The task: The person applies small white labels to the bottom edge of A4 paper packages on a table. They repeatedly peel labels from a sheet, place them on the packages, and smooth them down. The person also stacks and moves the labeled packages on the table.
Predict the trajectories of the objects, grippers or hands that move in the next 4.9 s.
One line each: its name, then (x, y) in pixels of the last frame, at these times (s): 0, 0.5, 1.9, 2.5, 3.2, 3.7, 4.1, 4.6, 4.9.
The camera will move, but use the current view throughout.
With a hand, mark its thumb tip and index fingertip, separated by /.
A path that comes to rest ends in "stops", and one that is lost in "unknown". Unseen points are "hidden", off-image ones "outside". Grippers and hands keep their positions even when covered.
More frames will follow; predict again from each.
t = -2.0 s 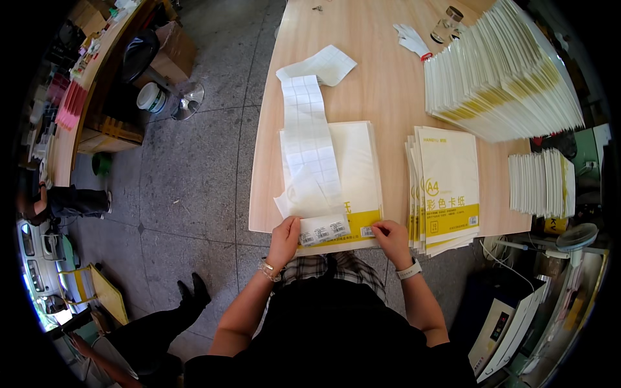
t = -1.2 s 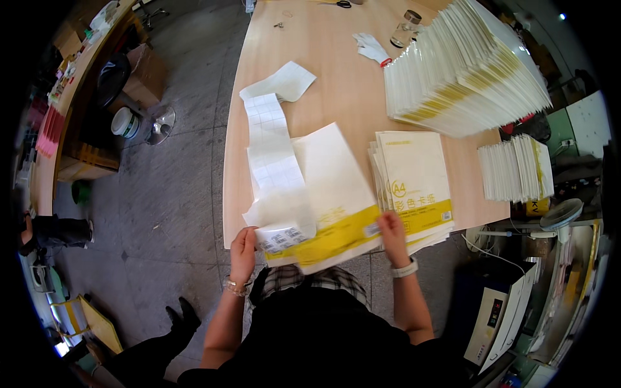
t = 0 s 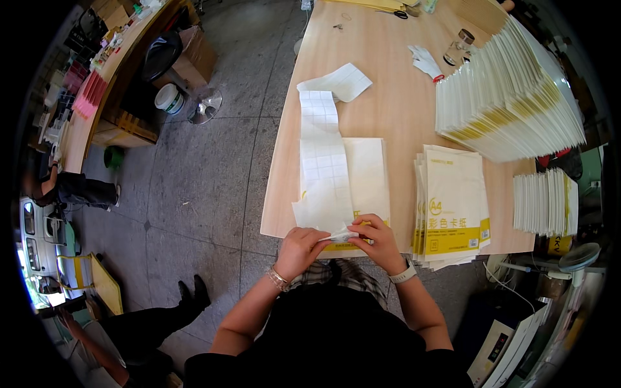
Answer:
white and yellow A4 paper pack: (356, 192) (356, 192) (356, 192) (353, 192) (451, 202) stops
small white barcode label: hidden (346, 238) (373, 240) (381, 232) (472, 238) stops
small white barcode label: hidden hidden hidden hidden hidden (342, 238) (379, 236) stops
left hand: (326, 246)/(326, 235) (328, 239)/(323, 238) (323, 244)/(320, 240) (322, 240)/(320, 234) (319, 239)/(316, 237) (328, 242)/(331, 238) (318, 231)/(320, 228) stops
right hand: (351, 239)/(350, 227) (353, 238)/(352, 232) (376, 243)/(383, 232) (384, 230)/(390, 228) (481, 236)/(488, 232) (351, 236)/(350, 230) (387, 234)/(388, 232) stops

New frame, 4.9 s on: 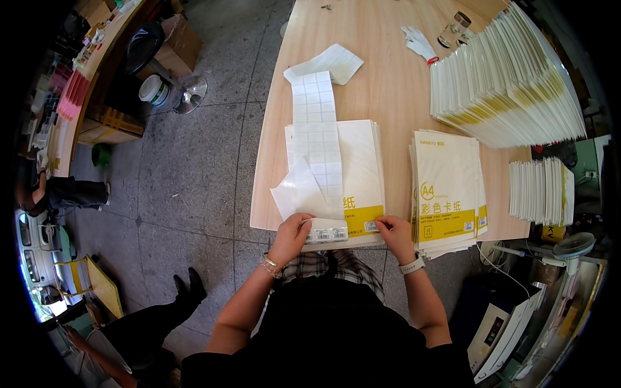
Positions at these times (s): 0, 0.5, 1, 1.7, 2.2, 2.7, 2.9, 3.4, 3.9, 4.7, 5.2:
white and yellow A4 paper pack: (348, 181) (349, 179) (376, 175) (450, 183) (450, 183) (450, 183) (450, 183) (450, 183) (450, 183) hidden hidden
white and yellow A4 paper pack: hidden hidden (349, 180) (349, 180) (349, 180) (349, 180) (349, 180) (349, 180) (349, 180) (452, 171) (450, 185)
small white barcode label: (372, 227) (373, 224) (415, 216) (472, 222) (472, 222) (472, 222) (472, 222) (472, 222) (472, 222) hidden hidden
small white barcode label: hidden hidden hidden hidden (320, 225) (376, 218) (373, 226) (371, 226) (371, 224) (476, 219) (472, 224)
left hand: (309, 223)/(311, 219) (309, 223)/(311, 219) (278, 205)/(281, 199) (310, 215)/(314, 214) (306, 216)/(320, 216) (305, 222)/(310, 221) (311, 225)/(314, 224) (310, 224)/(315, 224) (312, 226)/(315, 225) (278, 213)/(287, 217) (297, 223)/(304, 228)
right hand: (377, 223)/(379, 220) (377, 217)/(384, 217) (421, 210)/(421, 209) (361, 221)/(363, 206) (328, 219)/(327, 210) (384, 219)/(383, 218) (381, 223)/(381, 222) (378, 223)/(379, 221) (374, 222)/(383, 213) (479, 213)/(478, 210) (356, 244)/(364, 214)

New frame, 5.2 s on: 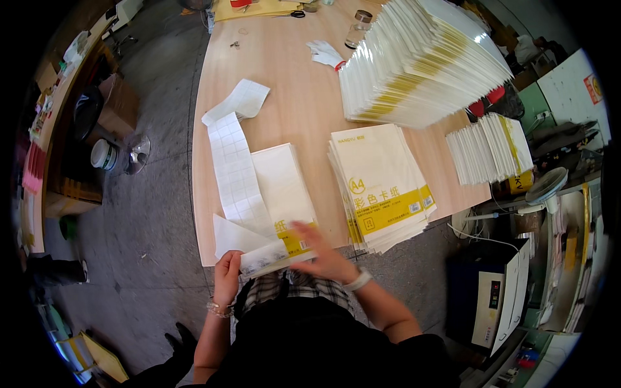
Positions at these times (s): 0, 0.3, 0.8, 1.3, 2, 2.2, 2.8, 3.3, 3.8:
long white label backing strip: (237, 179) (238, 185) (236, 187) (243, 191) (244, 190) (244, 188) (242, 186) (236, 184) (241, 189)
white and yellow A4 paper pack: (279, 199) (279, 199) (279, 199) (279, 199) (279, 199) (279, 199) (280, 203) (376, 178) (371, 179)
small white barcode label: hidden hidden (273, 253) (312, 240) (309, 244) (308, 243) (318, 236) (412, 206) (408, 207)
left hand: (237, 254)/(246, 258) (252, 264)/(249, 257) (251, 257)/(251, 256) (260, 262)/(257, 260) (261, 263)/(258, 262) (262, 264)/(258, 261) (240, 256)/(241, 255) (242, 256)/(242, 257) (260, 259)/(261, 259)
right hand: (295, 260)/(291, 230) (276, 262)/(270, 246) (283, 253)/(279, 244) (318, 235)/(317, 233) (314, 242)/(314, 233) (313, 238)/(319, 216) (320, 230)/(325, 221) (416, 199)/(421, 187) (277, 253)/(274, 245)

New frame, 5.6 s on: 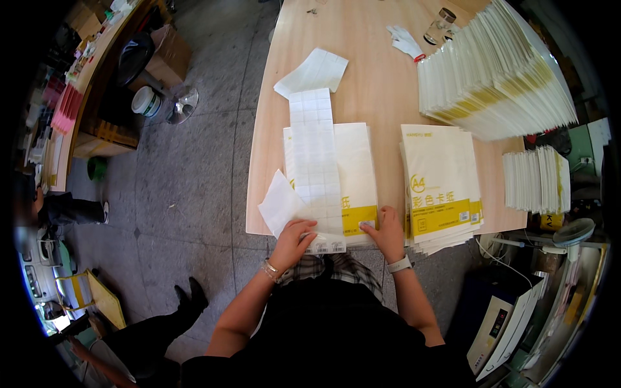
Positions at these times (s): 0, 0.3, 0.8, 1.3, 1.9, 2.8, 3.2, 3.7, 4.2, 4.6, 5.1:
long white label backing strip: (314, 161) (315, 159) (306, 149) (312, 150) (321, 157) (322, 163) (321, 162) stops
white and yellow A4 paper pack: (344, 181) (344, 182) (443, 174) stops
small white barcode label: (367, 226) (369, 224) (473, 212) (468, 216) stops
small white barcode label: hidden hidden hidden hidden hidden (324, 247) (320, 249) (364, 229) (363, 229) (363, 229) (369, 223)
left hand: (314, 236)/(311, 234) (299, 230)/(300, 228) (286, 221)/(286, 219) (314, 233)/(316, 233) (303, 227)/(320, 231) (313, 232)/(325, 239) (311, 238)/(320, 243) (314, 240)/(313, 239) (313, 241)/(313, 238) (315, 242)/(313, 241) (294, 228)/(298, 229)
right hand: (372, 217)/(380, 215) (375, 218)/(377, 221) (477, 204)/(477, 199) (331, 252)/(329, 233) (330, 237)/(332, 225) (333, 247)/(334, 245) (327, 248)/(327, 249) (371, 229)/(371, 228) (369, 227)/(369, 226) (365, 226)/(372, 224) (369, 222)/(377, 219)

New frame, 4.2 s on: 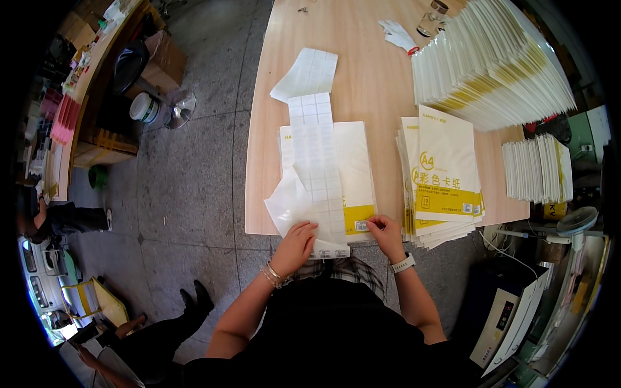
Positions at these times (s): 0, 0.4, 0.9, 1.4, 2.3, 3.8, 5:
long white label backing strip: (314, 160) (315, 161) (313, 158) (292, 144) (306, 161) (310, 162) (296, 150)
white and yellow A4 paper pack: (343, 180) (343, 180) (344, 177) (434, 157) (448, 170) stops
small white barcode label: (362, 225) (362, 226) (367, 219) (465, 205) (470, 211) stops
left hand: (313, 240)/(312, 237) (314, 240)/(312, 239) (292, 227)/(297, 228) (234, 214)/(242, 217) (297, 235)/(291, 222) (317, 245)/(313, 241) (238, 213)/(239, 210)
right hand: (368, 223)/(369, 222) (364, 222)/(371, 221) (368, 218)/(376, 214) (471, 201)/(470, 196) (332, 231)/(328, 221) (371, 217)/(372, 217) (374, 212)/(379, 204)

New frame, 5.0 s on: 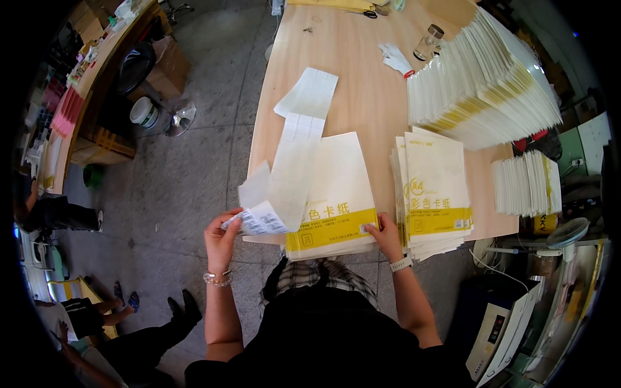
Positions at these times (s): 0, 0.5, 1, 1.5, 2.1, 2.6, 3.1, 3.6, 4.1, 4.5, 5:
long white label backing strip: (295, 163) (294, 169) (306, 175) (308, 178) (308, 178) (308, 178) (308, 176) (298, 166) (299, 169) (309, 175) (314, 174)
white and yellow A4 paper pack: (334, 192) (433, 188) (433, 187) (433, 187) (433, 187) (433, 187) (433, 187) (433, 187) hidden hidden hidden
white and yellow A4 paper pack: hidden (332, 194) (332, 194) (332, 194) (332, 194) (332, 194) (334, 194) (358, 189) (430, 190) stops
small white barcode label: (366, 228) (457, 223) (457, 223) (457, 223) (457, 223) (457, 223) (457, 223) (457, 223) hidden hidden hidden
small white barcode label: hidden hidden (318, 240) (359, 224) (357, 235) (357, 236) (357, 236) (397, 229) (457, 223) stops
left hand: (237, 221)/(238, 217) (274, 232)/(273, 232) (305, 240)/(305, 239) (301, 242)/(300, 240) (305, 249)/(305, 240) (305, 249)/(304, 246) (291, 239)/(294, 236) (220, 214)/(228, 216) (280, 226)/(281, 225) (287, 229)/(301, 235) (285, 233)/(290, 233)
right hand: (366, 225)/(371, 218) (460, 221)/(468, 213) (323, 240)/(323, 229) (367, 222)/(366, 222) (364, 233)/(365, 233) (361, 234)/(365, 233) (360, 233)/(368, 228) (402, 224)/(406, 214) (459, 212)/(468, 204) (309, 238)/(303, 230) (357, 233)/(357, 228)

